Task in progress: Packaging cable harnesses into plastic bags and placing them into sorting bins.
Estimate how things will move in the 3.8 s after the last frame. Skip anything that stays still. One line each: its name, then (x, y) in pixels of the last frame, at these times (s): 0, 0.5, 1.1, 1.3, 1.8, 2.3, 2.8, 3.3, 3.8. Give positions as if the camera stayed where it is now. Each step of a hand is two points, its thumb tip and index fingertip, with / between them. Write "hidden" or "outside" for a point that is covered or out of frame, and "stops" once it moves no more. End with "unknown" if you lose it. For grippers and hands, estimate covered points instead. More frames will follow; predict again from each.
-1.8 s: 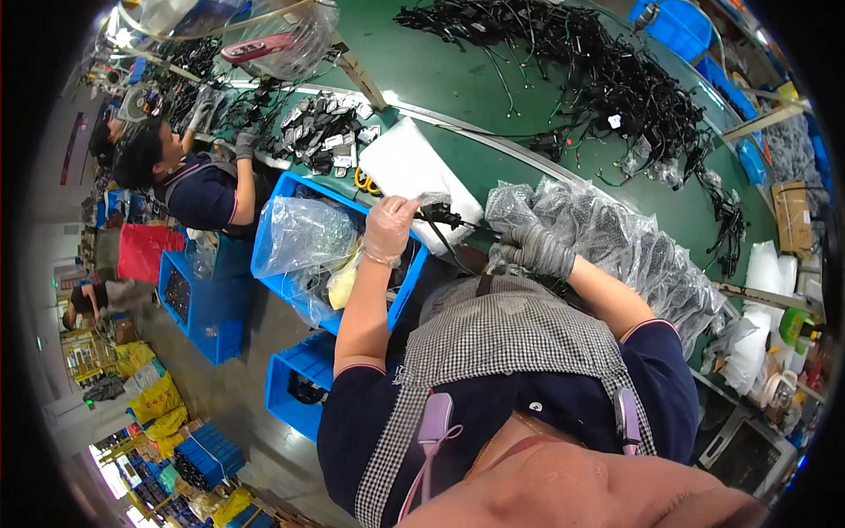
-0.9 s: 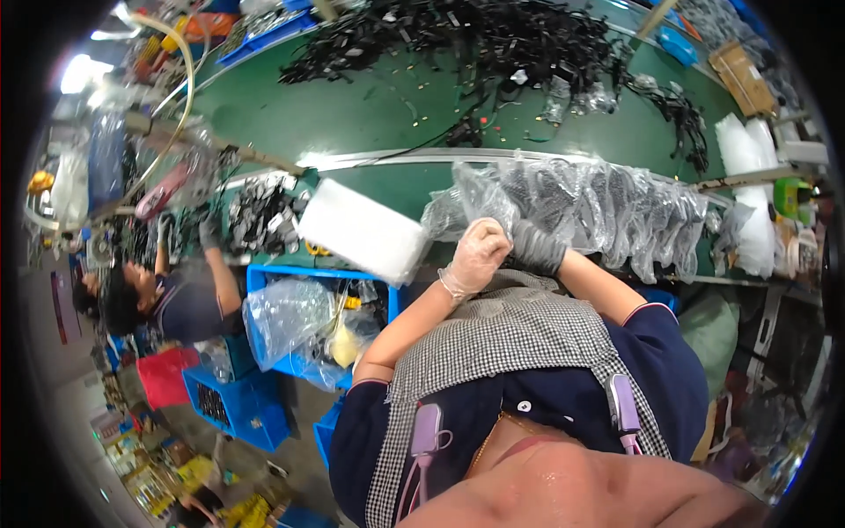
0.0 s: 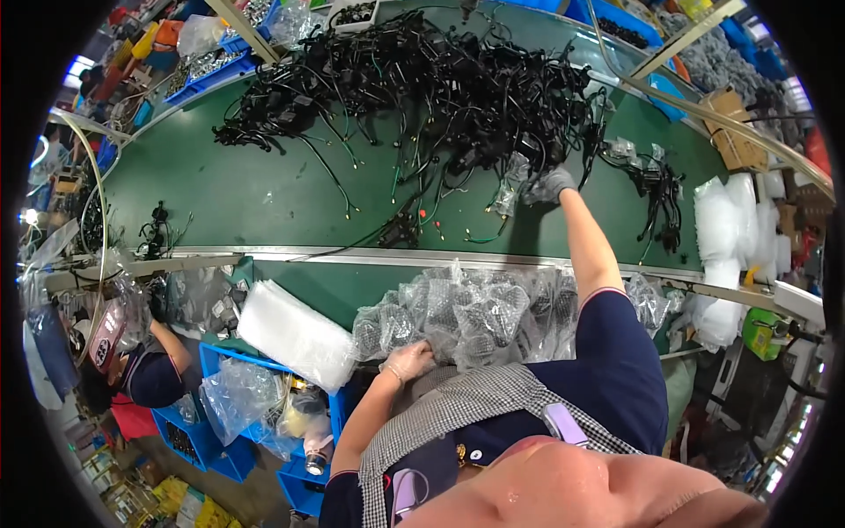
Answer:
black cable harness: (397, 231) (397, 231) (397, 231) (397, 231) (376, 258) (295, 371) (333, 357) (308, 363) (378, 361)
bubble wrap bag: hidden hidden hidden hidden hidden (337, 348) (319, 365) (266, 350) (362, 360)
small clear parts bag: (535, 191) (505, 207) (370, 206) (430, 189) (401, 271) (354, 402) (376, 367) (353, 387) hidden
left hand: (427, 357)/(423, 353) (437, 345)/(435, 341) (421, 363)/(418, 357) (359, 377)/(357, 375) (342, 350)/(337, 348) (330, 328)/(331, 322) (310, 359)/(311, 357) (268, 373)/(264, 371) (404, 416)/(401, 417)
right hand: (532, 197)/(525, 176) (528, 223)/(529, 213) (371, 214)/(383, 205) (429, 192)/(438, 186) (401, 277)/(411, 262) (358, 401)/(362, 397) (376, 371)/(382, 361) (349, 386)/(356, 378) (396, 374)/(389, 364)

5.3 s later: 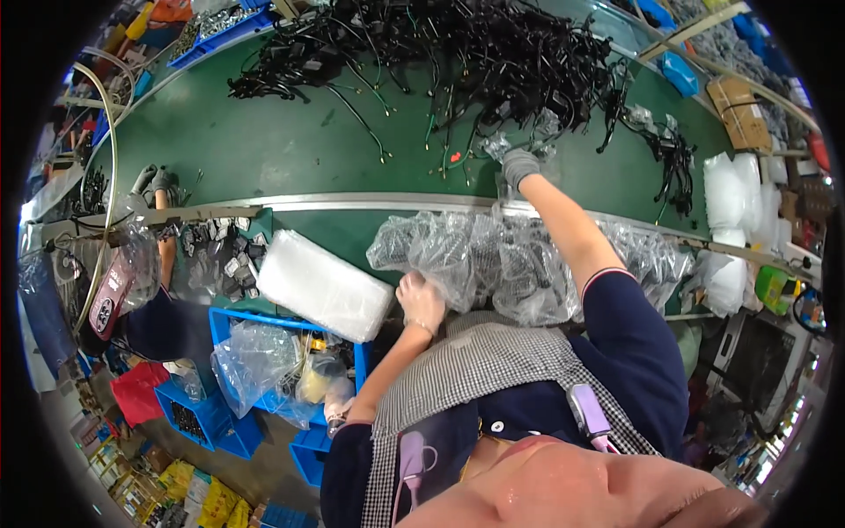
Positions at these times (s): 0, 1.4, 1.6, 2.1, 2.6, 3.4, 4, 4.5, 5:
black cable harness: hidden (364, 206) (310, 310) (345, 304) (367, 306) (340, 324) (396, 296) (402, 255) (400, 244)
bubble wrap bag: hidden hidden (367, 300) (364, 298) (349, 300) (306, 311) (382, 295) (393, 255) (386, 244)
small clear parts bag: (498, 147) (431, 270) (395, 349) (409, 348) (421, 322) (388, 346) hidden hidden hidden
left hand: (438, 290)/(431, 282) (368, 303)/(362, 299) (365, 297)/(362, 294) (354, 286)/(353, 284) (341, 304)/(344, 300) (312, 335)/(312, 329) (393, 346)/(392, 341) (423, 279)/(409, 279) (424, 277)/(411, 269)
right hand: (509, 164)/(513, 161) (442, 262)/(437, 259) (408, 347)/(410, 343) (411, 346)/(415, 346) (425, 332)/(438, 316) (385, 330)/(404, 341) (404, 312)/(408, 308) (416, 317)/(415, 303) (505, 187)/(509, 184)

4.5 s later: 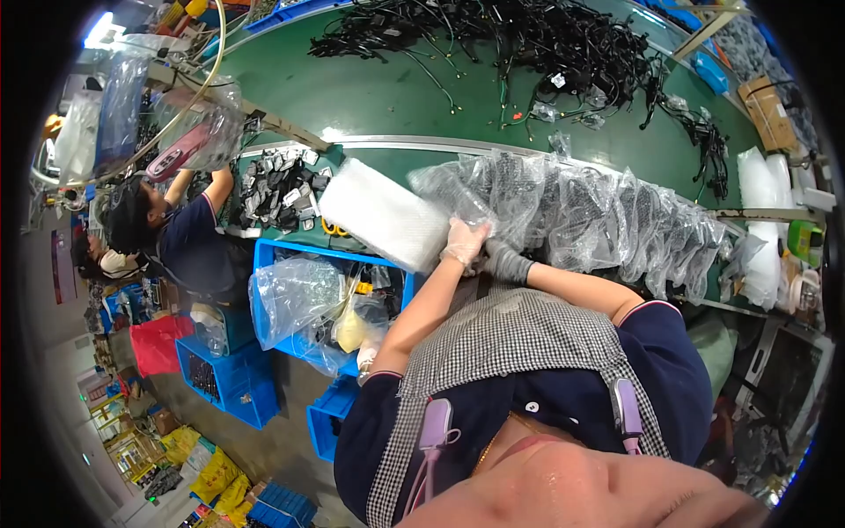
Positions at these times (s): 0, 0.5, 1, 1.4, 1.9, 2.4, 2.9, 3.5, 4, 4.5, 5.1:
small clear parts bag: hidden hidden (586, 61) (540, 70) (497, 119) (478, 159) (466, 179) (508, 169) (492, 188) (491, 211) (504, 244)
small black plastic part: hidden hidden hidden hidden hidden hidden (491, 71) (514, 127) (498, 149) (510, 209) hidden
left hand: (478, 219)/(463, 223) (476, 229)/(464, 221) (461, 239)/(450, 233) (459, 242)/(445, 236) (467, 208)/(462, 201) (488, 154)/(485, 151) (458, 178)/(454, 171) (516, 188)/(501, 149) (503, 210)/(490, 168) (486, 215)/(480, 180) (490, 241)/(495, 220)
right hand: (469, 255)/(468, 245) (554, 147)/(557, 146) (573, 68)/(574, 69) (538, 79)/(529, 76) (505, 126)/(496, 115) (514, 139)/(501, 129) (485, 78)/(486, 74) (526, 135)/(513, 117) (509, 153)/(497, 136) (524, 225)/(495, 198) (533, 245)/(519, 221)

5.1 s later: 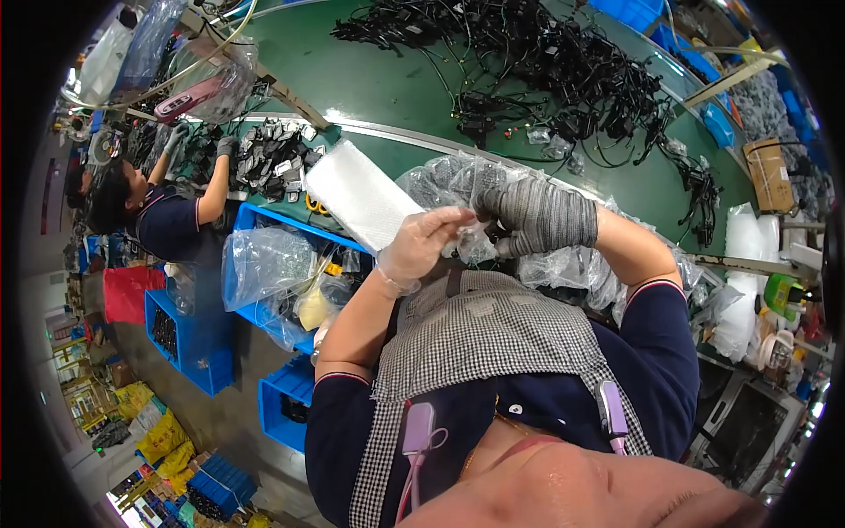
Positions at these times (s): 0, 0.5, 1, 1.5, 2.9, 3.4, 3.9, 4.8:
small clear parts bag: (474, 239) (481, 239) (484, 241) (489, 244) (471, 212) (466, 191) (466, 185) (471, 184)
small black plastic part: hidden hidden hidden hidden (476, 210) (470, 183) stops
left hand: (462, 234)/(471, 215) (467, 227)/(473, 218) (470, 243)/(476, 235) (463, 253)/(468, 244) (452, 193)/(475, 199) (443, 180)/(457, 175) (447, 174)/(460, 169) (454, 183)/(463, 170)
right hand: (502, 245)/(493, 220) (503, 242)/(495, 215) (508, 245)/(498, 215) (517, 252)/(505, 235) (534, 122)/(531, 117) (524, 148)/(527, 144) (508, 111)/(507, 109) (507, 135)/(502, 131)

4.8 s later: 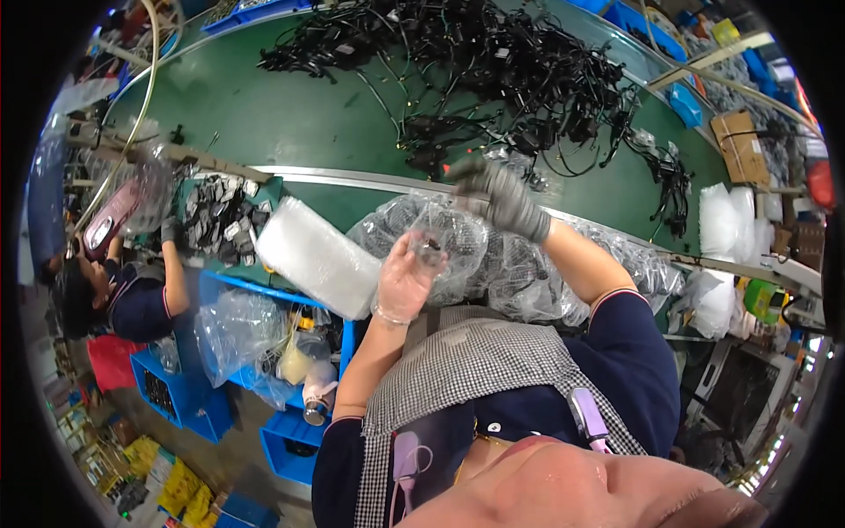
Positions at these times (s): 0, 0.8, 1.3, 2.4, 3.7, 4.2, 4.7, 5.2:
small clear parts bag: (429, 249) (431, 247) (434, 244) (446, 280) (553, 332) (504, 381) (372, 378) (322, 404)
small black plastic part: (433, 244) (433, 241) (436, 240) (448, 276) (552, 328) hidden hidden hidden
left hand: (411, 252)/(419, 232) (418, 248)/(423, 232) (422, 246)/(425, 230) (437, 277)/(446, 257) (546, 333)/(549, 319) (504, 375)/(501, 363) (380, 384)/(370, 376) (331, 410)/(320, 392)
right hand: (463, 193)/(457, 186) (537, 156)/(540, 145) (519, 162)/(522, 142) (577, 266)/(580, 254) (659, 279)/(652, 278) (530, 381)/(529, 366) (369, 380)/(361, 364) (308, 404)/(308, 397)

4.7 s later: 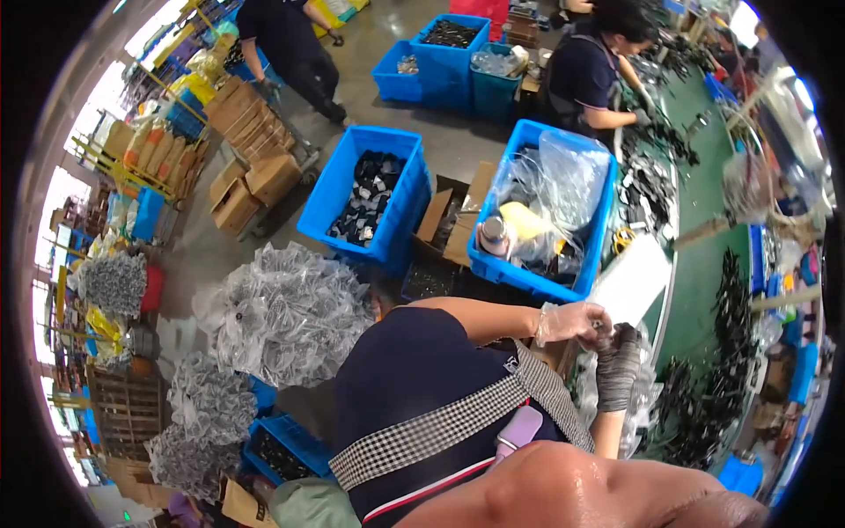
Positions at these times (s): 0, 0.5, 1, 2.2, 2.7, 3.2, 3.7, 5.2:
small clear parts bag: (605, 334) (570, 267) (580, 274) (573, 303) (571, 303) (585, 311) (596, 326) (619, 368)
left hand: (599, 340)/(607, 332) (569, 277)/(583, 271) (577, 290)/(581, 275) (574, 302)/(574, 303) (572, 306)/(571, 305) (587, 308)/(589, 308) (594, 308)/(595, 313) (609, 315)/(612, 312)
right hand: (605, 331)/(618, 327) (574, 252)/(578, 254) (575, 270)/(587, 278) (580, 311)/(573, 317) (578, 313)/(571, 309) (581, 331)/(577, 325) (603, 328)/(599, 328) (629, 367)/(626, 369)

